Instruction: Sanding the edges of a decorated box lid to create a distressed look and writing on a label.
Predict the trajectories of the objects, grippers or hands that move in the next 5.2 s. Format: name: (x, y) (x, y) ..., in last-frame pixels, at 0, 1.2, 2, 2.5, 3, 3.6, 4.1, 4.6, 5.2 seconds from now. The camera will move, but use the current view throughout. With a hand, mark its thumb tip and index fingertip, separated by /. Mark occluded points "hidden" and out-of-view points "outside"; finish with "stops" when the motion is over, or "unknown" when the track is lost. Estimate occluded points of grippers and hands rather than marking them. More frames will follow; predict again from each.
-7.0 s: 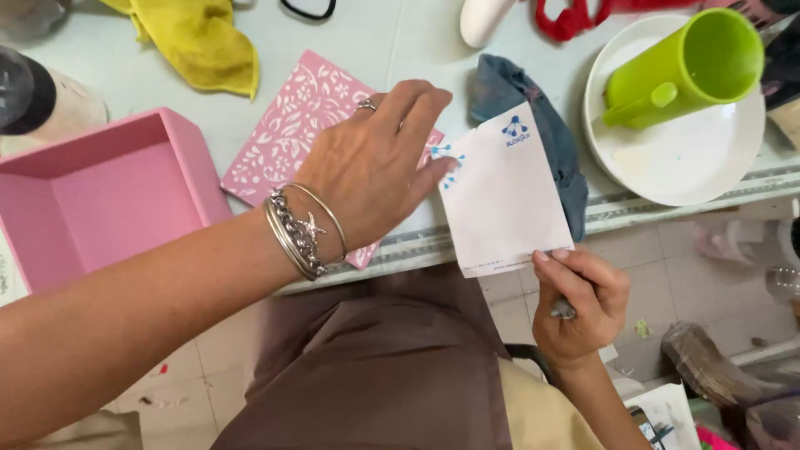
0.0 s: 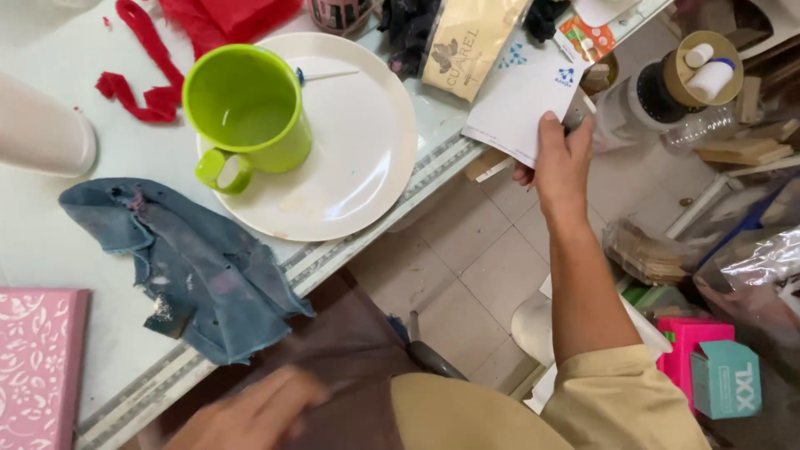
white paper note with blue logo: (522, 98) (509, 120) (504, 122) (503, 121) (501, 121) (504, 118) (504, 115) (495, 123) (495, 123)
black pencil with gray eraser cap: hidden (530, 85) (531, 83) (532, 78) (533, 76) (544, 68) (555, 65) (516, 93) (562, 163)
left hand: outside/(331, 434) (477, 168)/(494, 125) (480, 166)/(488, 132) (480, 165)/(488, 133) (480, 166)/(488, 134) (478, 167)/(488, 132) (476, 173)/(487, 134) (471, 229)/(478, 207) (385, 364)/(395, 320)
right hand: (550, 114)/(548, 122) (500, 106)/(500, 97) (503, 100)/(502, 97) (503, 93)/(502, 91) (503, 88)/(502, 89) (516, 79)/(517, 80) (529, 66)/(533, 65) (495, 79)/(502, 65) (539, 141)/(527, 115)

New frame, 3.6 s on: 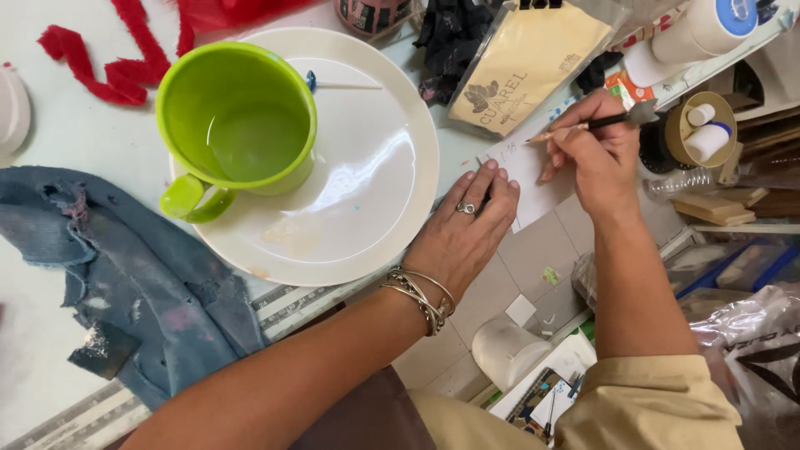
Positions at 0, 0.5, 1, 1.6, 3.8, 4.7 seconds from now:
black pencil with gray eraser cap: (590, 125) (611, 131) (559, 151) (618, 273) hidden (615, 190)
left hand: (493, 218)/(512, 183) (490, 226)/(512, 186) (478, 298)/(490, 275) outside/(382, 428) outside outside
right hand: (556, 129)/(556, 130) (580, 124)/(584, 123) (538, 130)/(549, 116) (600, 246)/(584, 200) unknown

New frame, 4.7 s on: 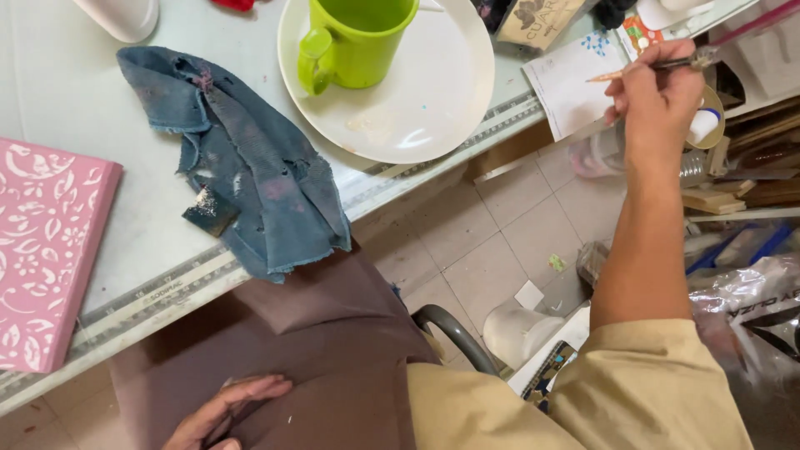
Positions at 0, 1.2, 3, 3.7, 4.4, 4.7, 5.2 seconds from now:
pink box lid with white floral pattern: (44, 250) (44, 250) (44, 250) (26, 227) (10, 274) (91, 261) (174, 323)
black pencil with gray eraser cap: (652, 66) (607, 50) hidden hidden (334, 140) stops
small dark piece of sandpaper: (210, 212) (210, 212) (210, 212) (197, 235) (340, 124) (348, 130) (292, 50)
left hand: (238, 447)/(269, 385) (242, 426)/(276, 377) outside outside outside outside outside/(68, 447)
right hand: (628, 73)/(631, 67) (591, 61)/(586, 56) (213, 231)/(228, 196) (134, 276)/(162, 251) (312, 129)/(300, 117) (328, 134)/(311, 138) (220, 101)/(245, 83)

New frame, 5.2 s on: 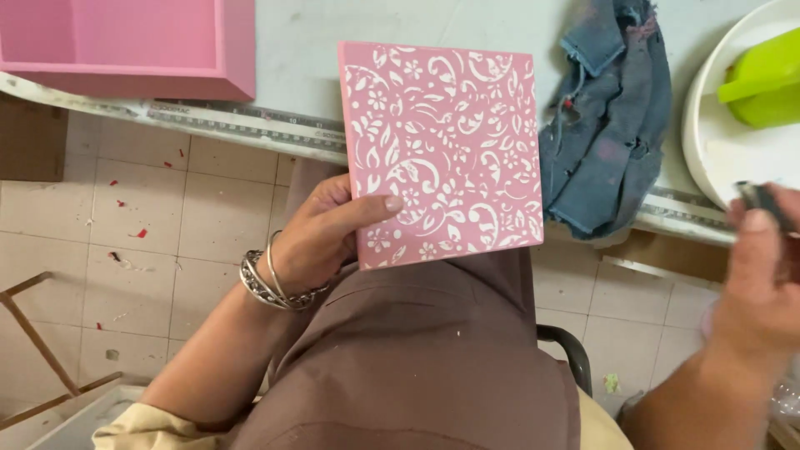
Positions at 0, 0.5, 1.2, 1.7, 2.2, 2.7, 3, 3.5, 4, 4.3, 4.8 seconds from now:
pink box lid with white floral pattern: (444, 153) (490, 105) (503, 101) (490, 78) (492, 77) (510, 83) (518, 91) (528, 97) (534, 123) (532, 126) (530, 129)
small dark piece of sandpaper: (762, 204) (502, 226) (526, 197) (593, 189) (540, 178) (512, 188) (460, 188) (406, 211) (432, 236) (439, 245) (435, 234)
left hand: (389, 193)/(402, 191) (442, 141)/(446, 138) (464, 135)/(471, 133) (457, 129)/(467, 98) (448, 130)/(460, 93) (455, 135)/(466, 101) (465, 139)/(471, 122) (466, 146)/(468, 133) (465, 197)/(472, 188) (465, 195)/(471, 188) (455, 195)/(469, 172)
right hand: (747, 202)/(751, 201) (502, 256)/(511, 261) (546, 219)/(543, 227) (603, 226)/(607, 231) (556, 217)/(566, 229) (514, 232)/(524, 244) (456, 234)/(476, 245) (410, 265)/(433, 272) (426, 283)/(428, 299) (427, 291)/(432, 305) (426, 285)/(439, 297)

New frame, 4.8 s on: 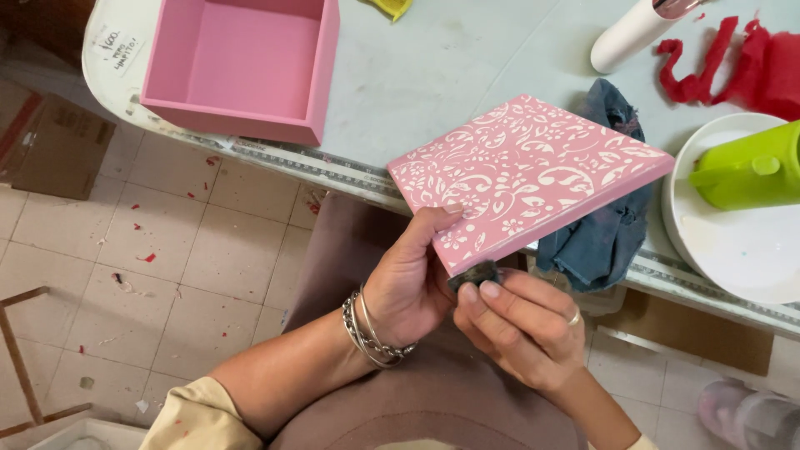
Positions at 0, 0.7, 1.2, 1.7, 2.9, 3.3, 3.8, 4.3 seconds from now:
pink box lid with white floral pattern: (525, 179) (521, 158) (506, 160) (547, 186) (506, 169) (519, 164) stops
small dark piece of sandpaper: (475, 275) (722, 197) (626, 184) (772, 234) (653, 184) (591, 242) (520, 241) (525, 243)
left hand: (459, 215)/(470, 205) (452, 181)/(452, 162) (444, 181)/(443, 166) (471, 212)/(476, 189) (432, 218)/(455, 196) (473, 211)/(493, 196) (490, 223)/(505, 219) (492, 216)/(494, 228)
right hand: (465, 296)/(474, 295) (705, 208)/(719, 201) (618, 204)/(626, 200) (753, 253)/(769, 250) (668, 189)/(672, 175) (586, 264)/(601, 266) (516, 259)/(522, 262) (522, 263)/(524, 262)

